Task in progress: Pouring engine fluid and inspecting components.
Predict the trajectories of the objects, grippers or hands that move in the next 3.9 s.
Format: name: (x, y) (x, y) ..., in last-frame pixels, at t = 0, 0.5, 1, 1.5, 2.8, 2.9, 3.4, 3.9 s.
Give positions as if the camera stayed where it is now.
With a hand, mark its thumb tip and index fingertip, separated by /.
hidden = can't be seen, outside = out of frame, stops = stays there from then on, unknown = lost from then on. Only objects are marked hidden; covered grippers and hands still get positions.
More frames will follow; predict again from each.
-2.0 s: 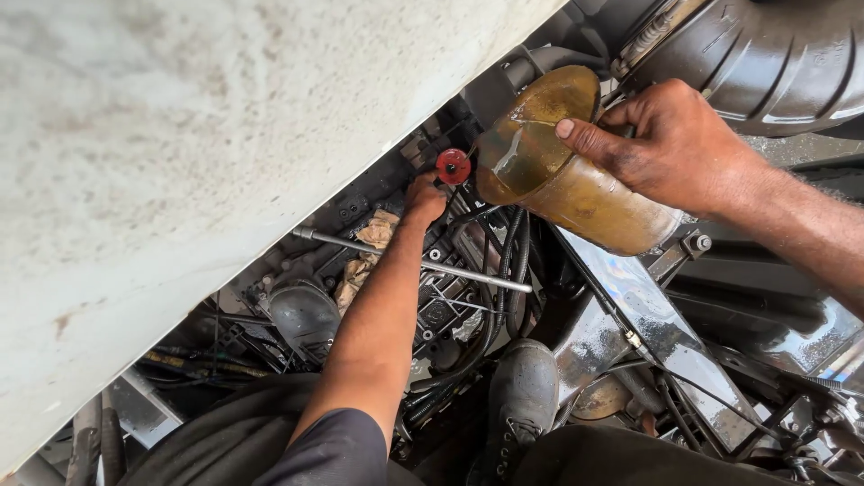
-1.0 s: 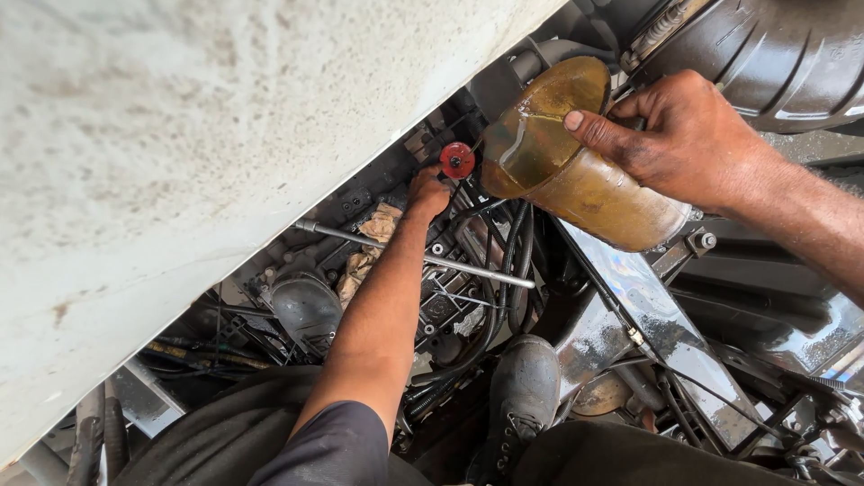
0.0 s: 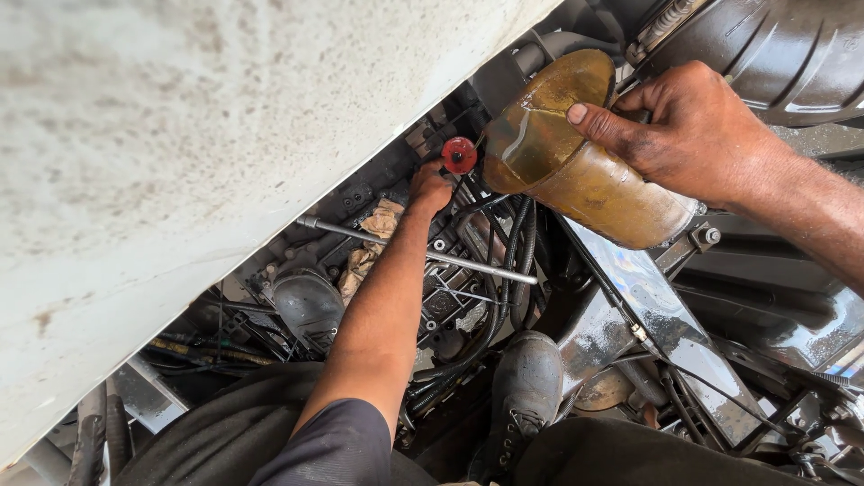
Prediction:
right hand: (580, 126)/(622, 166) (583, 123)/(623, 161) (575, 124)/(610, 153) (577, 122)/(610, 151) (579, 118)/(616, 149) (581, 119)/(617, 151) (583, 116)/(616, 148) (583, 113)/(616, 143)

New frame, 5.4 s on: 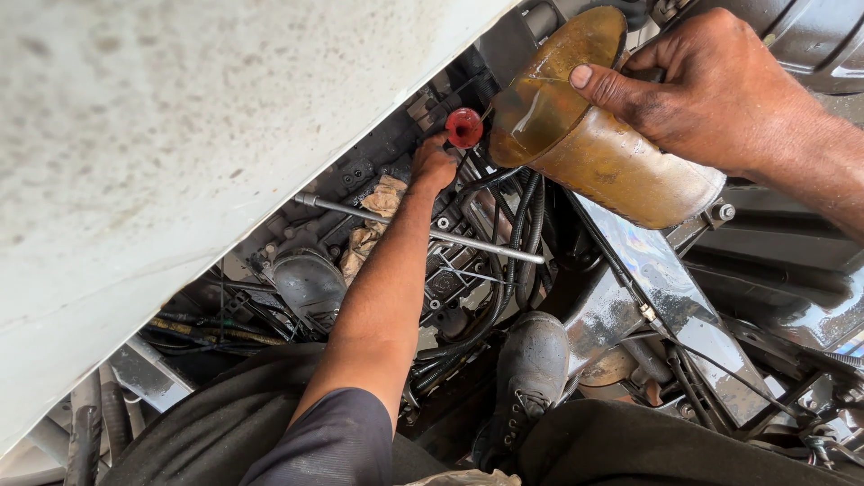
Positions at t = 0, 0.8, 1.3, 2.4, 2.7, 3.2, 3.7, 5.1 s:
right hand: (590, 89)/(635, 129) (588, 96)/(623, 118) (592, 91)/(626, 114) (593, 87)/(634, 124) (590, 90)/(641, 128) (586, 90)/(631, 115) stops

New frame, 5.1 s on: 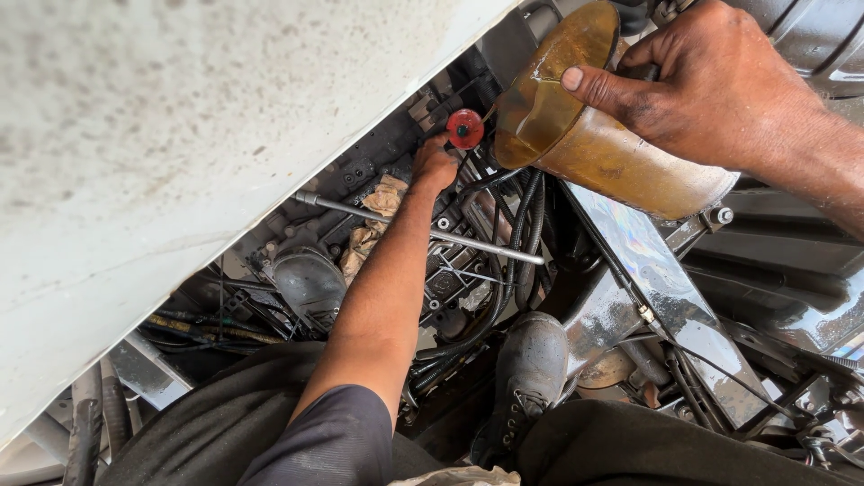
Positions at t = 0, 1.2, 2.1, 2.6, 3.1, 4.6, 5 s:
oil-stained translucent plastic jug: (605, 119) (602, 118) (597, 120) (597, 120) (595, 120) (586, 118) (588, 116)
right hand: (584, 90)/(635, 116) (578, 91)/(625, 115) (573, 96)/(615, 112) (572, 98)/(617, 114) (567, 97)/(603, 103) (544, 115)/(592, 102) (544, 106)/(595, 102)

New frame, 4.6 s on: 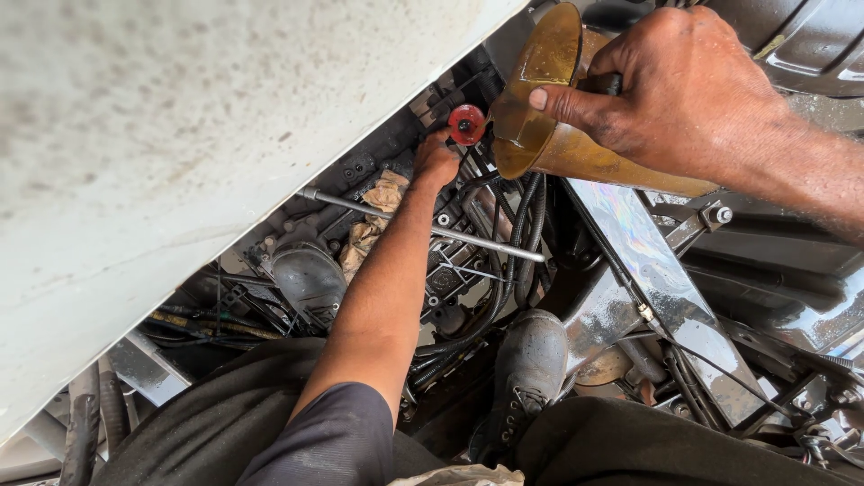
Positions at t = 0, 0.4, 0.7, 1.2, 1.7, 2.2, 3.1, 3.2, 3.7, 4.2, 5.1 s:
right hand: (549, 112)/(598, 100) (550, 103)/(601, 100) (556, 100)/(606, 98) (567, 96)/(607, 95) (561, 95)/(605, 92) (559, 98)/(604, 92) (533, 107)/(579, 90) (529, 106)/(577, 89) (530, 106)/(575, 87) (540, 101)/(585, 88) (565, 104)/(591, 93)

